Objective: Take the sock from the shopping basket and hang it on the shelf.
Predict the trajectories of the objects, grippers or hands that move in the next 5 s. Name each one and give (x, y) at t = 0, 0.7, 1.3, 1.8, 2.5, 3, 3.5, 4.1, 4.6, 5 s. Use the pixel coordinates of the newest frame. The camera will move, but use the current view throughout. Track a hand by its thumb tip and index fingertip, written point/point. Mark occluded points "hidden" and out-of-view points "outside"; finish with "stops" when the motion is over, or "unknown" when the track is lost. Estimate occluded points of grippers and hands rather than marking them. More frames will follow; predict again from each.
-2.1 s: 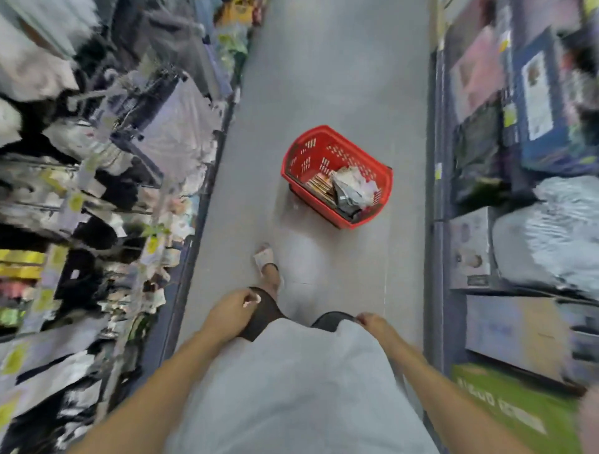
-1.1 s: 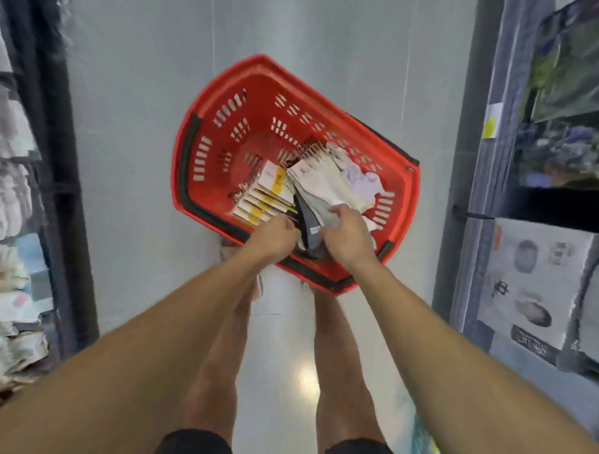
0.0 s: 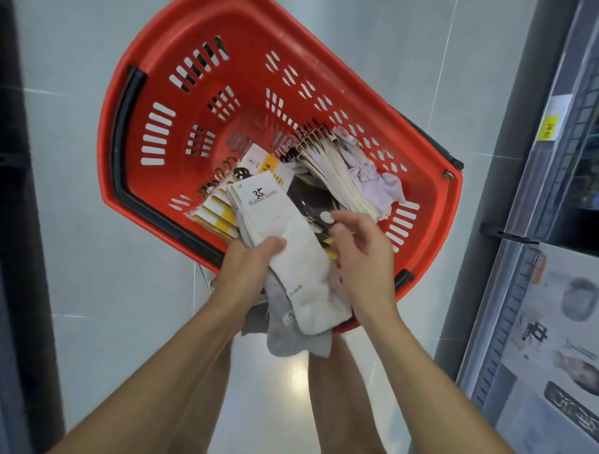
white socks with label marked 3.5: (290, 257) (232, 279) hidden hidden hidden hidden hidden hidden hidden hidden
left hand: (281, 239)/(277, 227) (231, 282)/(226, 247) unknown
right hand: (337, 222)/(329, 211) (201, 251)/(218, 221) unknown

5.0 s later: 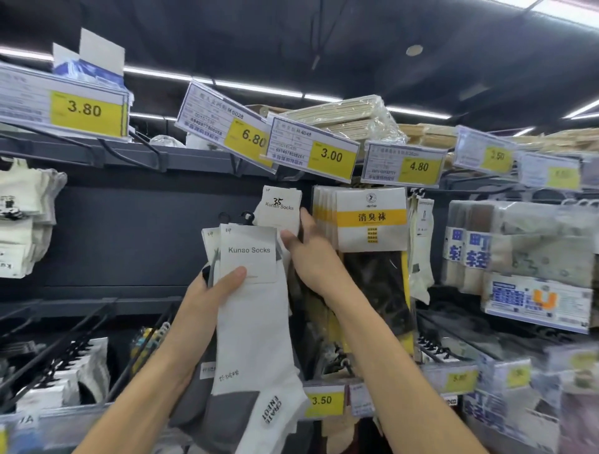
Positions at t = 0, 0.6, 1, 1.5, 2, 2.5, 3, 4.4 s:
white socks with label marked 3.5: (281, 217) (274, 207) (274, 207) hidden hidden hidden hidden hidden
white socks with grey heels: (255, 342) (262, 337) (267, 333) (290, 269) (280, 248) (261, 218) (261, 218) hidden
dark grey socks: (198, 379) (208, 352) (203, 343) (219, 345) (225, 346) (277, 284) (290, 260) hidden
left hand: (243, 270)/(255, 257) (226, 259)/(242, 249) (219, 260)/(229, 249) (213, 261)/(226, 249) (226, 267)/(227, 254) (238, 301)/(239, 282) (252, 320)/(234, 330) unknown
right hand: (283, 227)/(286, 203) (264, 263)/(274, 240) (273, 259)/(274, 237) (299, 213)/(314, 188) (278, 222)/(289, 196) (308, 213)/(312, 197) (292, 211)/(307, 186) unknown

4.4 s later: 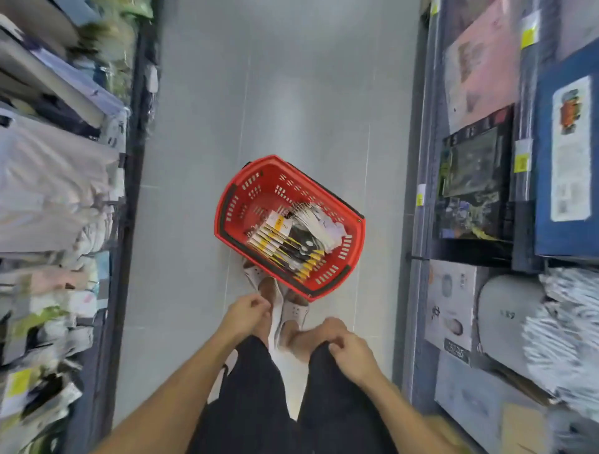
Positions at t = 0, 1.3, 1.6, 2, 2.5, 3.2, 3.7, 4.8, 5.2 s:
yellow packs of black socks: (295, 239) (289, 227) (286, 217) (253, 184) hidden hidden hidden outside outside
yellow packs of black socks: hidden (267, 229) (260, 221) (207, 196) hidden hidden hidden outside outside
yellow packs of grey socks: hidden (257, 234) (251, 228) (187, 201) hidden hidden hidden outside outside
left hand: (265, 308)/(271, 312) (280, 228)/(248, 240) (277, 219)/(244, 230) (240, 194)/(192, 185) unknown
right hand: (334, 349)/(318, 347) (298, 245)/(300, 252) (298, 236)/(299, 242) (246, 193)/(239, 154) unknown

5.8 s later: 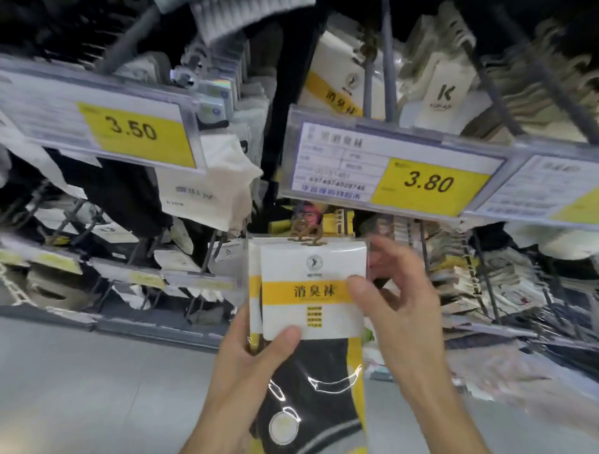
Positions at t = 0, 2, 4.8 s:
yellow packs of black socks: (311, 351) (304, 149) hidden
yellow packs of grey socks: (255, 314) (283, 345) (320, 214)
left hand: (309, 336)/(287, 299) (277, 316)/(264, 294) (292, 306)/(287, 278)
right hand: (353, 271)/(363, 239) (367, 214)/(376, 187) (362, 204)/(368, 188)

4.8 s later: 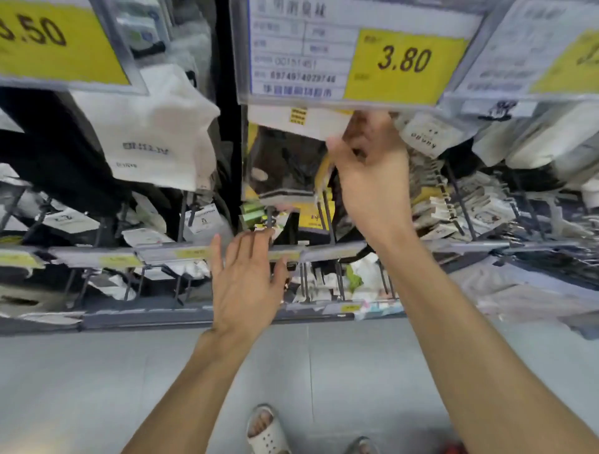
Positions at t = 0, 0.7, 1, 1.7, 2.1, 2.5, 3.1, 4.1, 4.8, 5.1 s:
left hand: (280, 258)/(270, 233) outside outside outside outside outside unknown
right hand: (334, 136)/(337, 117) outside outside outside outside outside unknown

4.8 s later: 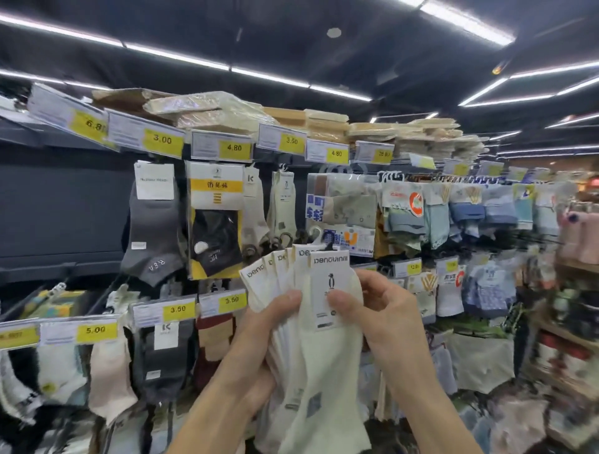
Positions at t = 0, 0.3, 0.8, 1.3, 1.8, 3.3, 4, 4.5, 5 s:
cream penguin-label socks: (328, 356) (324, 303) (321, 225) (299, 218) (310, 198) hidden hidden hidden hidden
white penguin-label socks: (292, 346) (293, 289) (316, 249) (317, 247) (321, 248) (311, 208) (337, 193) (337, 193) hidden
cream penguin-label socks: (273, 295) (282, 260) (279, 244) (275, 242) (280, 245) (301, 263) (316, 259) (312, 221) (293, 218)
pale pink penguin-label socks: (257, 290) (269, 258) (266, 226) (263, 224) (266, 222) (275, 248) (290, 251) (303, 262) (300, 261)
left hand: (305, 297)/(311, 278) (309, 264)/(309, 249) (294, 230)/(294, 224) (291, 227)/(285, 220) (295, 226)/(291, 215) (292, 227)/(289, 218) (302, 215)/(293, 206) (300, 223)/(295, 216) (294, 225)/(294, 217)
right hand: (327, 295)/(333, 278) (320, 255)/(326, 250) (324, 192)/(328, 181) (298, 187)/(302, 172) (313, 206)/(312, 194) (301, 193)/(312, 173) (307, 222)/(305, 209) (315, 187)/(316, 177) (293, 191)/(302, 173)

